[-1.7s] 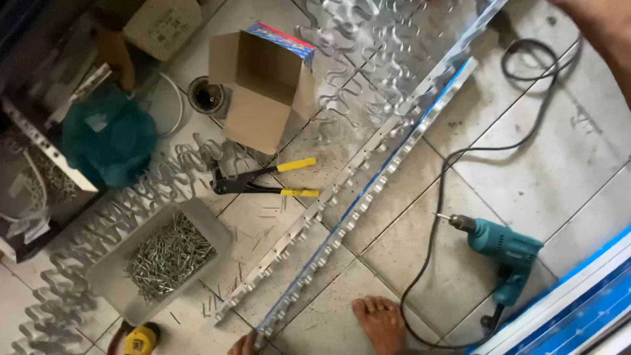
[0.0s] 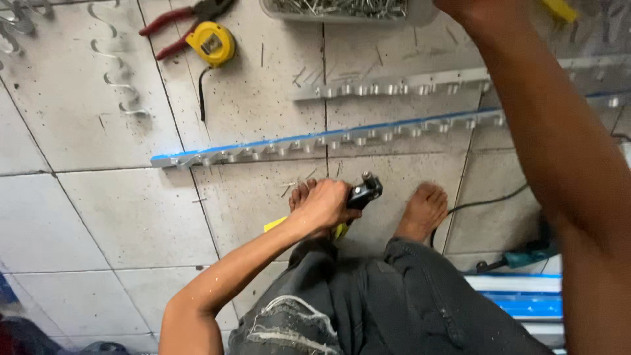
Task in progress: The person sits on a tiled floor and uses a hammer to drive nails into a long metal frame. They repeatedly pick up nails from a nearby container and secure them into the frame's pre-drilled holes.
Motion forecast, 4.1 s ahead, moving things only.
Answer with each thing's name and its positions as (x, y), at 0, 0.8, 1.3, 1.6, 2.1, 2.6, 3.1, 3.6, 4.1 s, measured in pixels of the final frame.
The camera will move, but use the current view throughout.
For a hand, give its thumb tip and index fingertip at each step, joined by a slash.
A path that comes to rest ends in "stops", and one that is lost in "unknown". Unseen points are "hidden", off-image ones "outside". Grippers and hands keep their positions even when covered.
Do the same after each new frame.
black hand riveter with yellow grips: (340, 207) (347, 210) (390, 195) (455, 190) (412, 168) (394, 151) (396, 165) (398, 167) (404, 175)
long metal frame strip with blue edge: (404, 129) (404, 129) (404, 129) (395, 136) (389, 130) (378, 121) (384, 117) (386, 119) (397, 123)
small silver rivet: hidden (388, 185) (361, 173) (412, 135) hidden hidden hidden hidden hidden
left hand: (362, 216)/(346, 202) (377, 218)/(352, 205) (418, 206)/(399, 168) (370, 157)/(367, 135) (366, 131)/(377, 128) (371, 160)/(368, 142) (369, 130)/(397, 150) stops
right hand: (420, 18)/(425, 24) (392, 173)/(394, 171) (378, 234)/(385, 178) (421, 199)/(425, 179) (403, 179)/(415, 163) (390, 170)/(408, 122) (391, 194)/(401, 191) (398, 203)/(408, 179) (400, 213)/(425, 176)

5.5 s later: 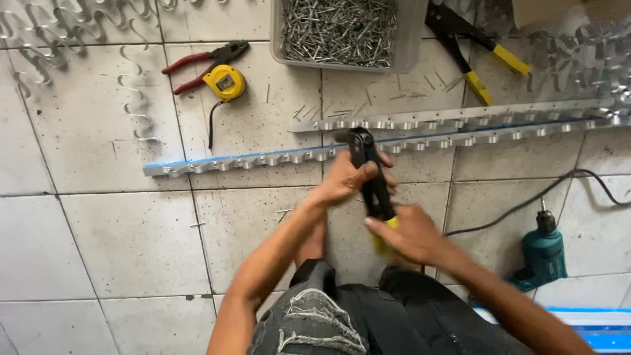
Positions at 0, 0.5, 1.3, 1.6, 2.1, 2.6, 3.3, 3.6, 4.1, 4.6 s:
black hand riveter with yellow grips: (374, 185) (352, 195) (346, 206) (351, 210) (366, 203) (435, 197) (408, 177) (386, 177) (389, 183) (389, 182)
long metal frame strip with blue edge: (394, 146) (394, 146) (394, 146) (394, 146) (394, 146) (379, 144) (376, 143) (369, 142) (382, 144) (397, 137)
small silver rivet: hidden hidden (396, 179) (403, 187) (374, 184) (396, 149) hidden hidden hidden hidden
left hand: (386, 170)/(387, 161) (363, 217)/(334, 201) (366, 214)/(354, 202) (368, 218)/(360, 207) (400, 211)/(375, 201) (371, 157)/(374, 144) (370, 151)/(375, 142) (377, 185)/(370, 166) (369, 150)/(391, 165) (363, 147)/(387, 163)
right hand: (373, 225)/(385, 232) (300, 17)/(309, 11) (404, 173)/(408, 169) (407, 177)/(411, 174) (391, 221)/(400, 161) (416, 207)/(428, 192) (405, 191)/(410, 167) (383, 192)/(400, 149) (386, 209)/(391, 210) (385, 211)/(397, 214)

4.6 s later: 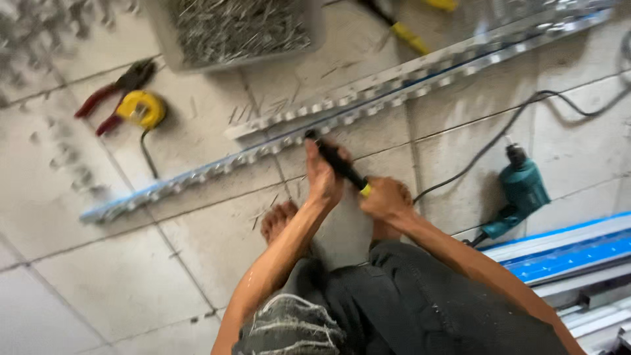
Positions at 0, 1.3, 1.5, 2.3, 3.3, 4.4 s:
black hand riveter with yellow grips: (344, 169) (345, 174) (343, 171) (345, 178) (308, 202) (309, 213)
long metal frame strip with blue edge: (340, 120) (331, 135) (328, 132) (330, 135) stops
left hand: (305, 144)/(334, 151) (303, 146)/(339, 144) (301, 145)/(344, 150) (287, 148)/(341, 141) (325, 218)/(290, 210) (336, 219)/(318, 209)
right hand: (350, 197)/(363, 197) (351, 196)/(360, 193) (349, 194)/(361, 193) (352, 201)/(363, 204) (224, 10)/(225, 11) (347, 185)/(340, 185)

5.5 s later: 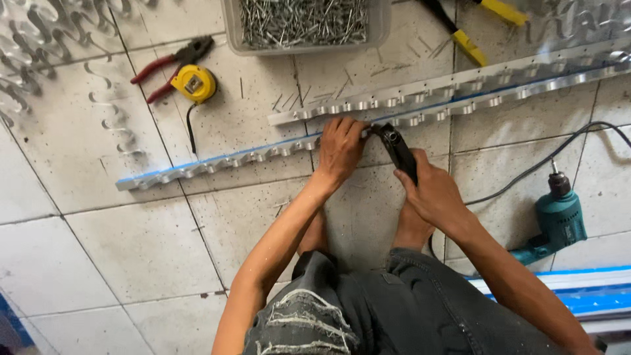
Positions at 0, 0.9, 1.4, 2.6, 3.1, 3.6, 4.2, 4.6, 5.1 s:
black hand riveter with yellow grips: (405, 161) (385, 170) (388, 172) (386, 178) (386, 169) (388, 174) (365, 166) (358, 181) (329, 192)
left hand: (365, 134)/(366, 128) (357, 133)/(384, 147) (353, 136)/(382, 149) (356, 135)/(384, 150) (360, 134)/(389, 147) (359, 141)/(381, 160) (374, 150)/(383, 154) (370, 199)/(360, 187) (354, 205)/(336, 191)
right hand: (397, 175)/(407, 160) (383, 203)/(394, 192) (390, 208)/(408, 180) (383, 209)/(406, 185) (393, 200)/(407, 203) (389, 203)/(396, 197) (369, 200)/(396, 217) (295, 9)/outside (350, 91)/(350, 96)

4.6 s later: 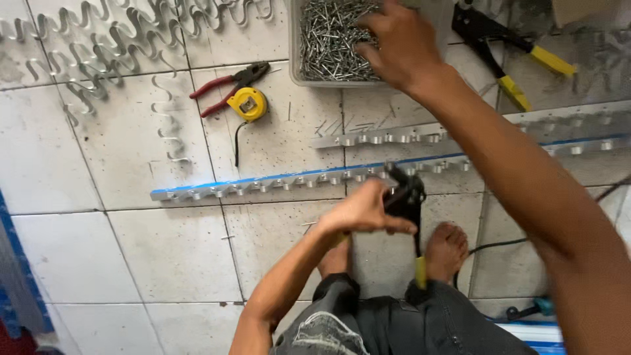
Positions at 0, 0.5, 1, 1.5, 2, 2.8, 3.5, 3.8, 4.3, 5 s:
black hand riveter with yellow grips: (399, 212) (365, 218) (375, 238) (386, 245) (497, 230) (442, 198) (417, 196) (419, 200) (413, 190) (413, 205)
long metal frame strip with blue edge: (404, 168) (404, 168) (404, 168) (404, 168) (407, 163) (402, 161) (397, 153) (394, 155) (390, 152) (392, 159)
small silver rivet: hidden hidden (434, 219) (451, 189) (465, 163) hidden hidden hidden hidden hidden
left hand: (412, 232)/(400, 217) (390, 233)/(372, 217) (399, 252)/(384, 235) (428, 263)/(401, 245) (411, 187)/(414, 167) (405, 168)/(410, 165) (394, 165)/(418, 181) (388, 164)/(416, 179) (382, 164)/(413, 178) (383, 163)/(409, 178)
right hand: (357, 46)/(361, 28) (408, 129)/(407, 134) (435, 217)/(441, 218) (437, 249)/(443, 226) (462, 234)/(462, 224) (435, 212)/(443, 190) (416, 229)/(425, 220) (432, 231)/(445, 237) (423, 234)/(434, 235) (426, 240)/(434, 236)

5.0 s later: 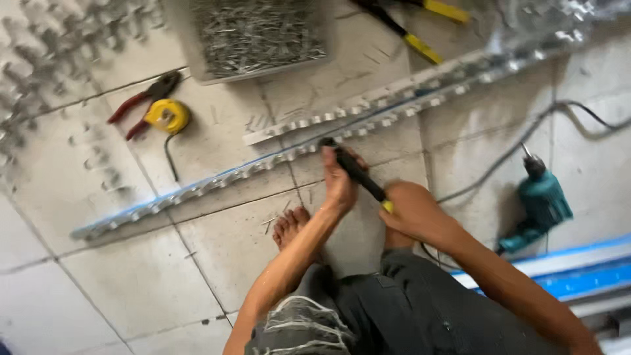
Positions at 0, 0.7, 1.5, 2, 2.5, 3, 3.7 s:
black hand riveter with yellow grips: (359, 177) (358, 173) (328, 189) (311, 212) (328, 217) (340, 209) (394, 167)
small silver rivet: hidden hidden hidden hidden (353, 188) (333, 188) (354, 130)
left hand: (321, 142)/(350, 152) (314, 147)/(372, 147) (344, 198)/(329, 188) (339, 210)/(324, 199) (354, 222)/(338, 207) (375, 215)/(353, 194) (346, 137)/(347, 134)
right hand: (377, 206)/(386, 201) (359, 198)/(373, 210) (309, 13)/(295, 7) (320, 91)/(328, 88) (350, 179)/(352, 175) (359, 232)/(351, 169) (383, 174)/(394, 159)

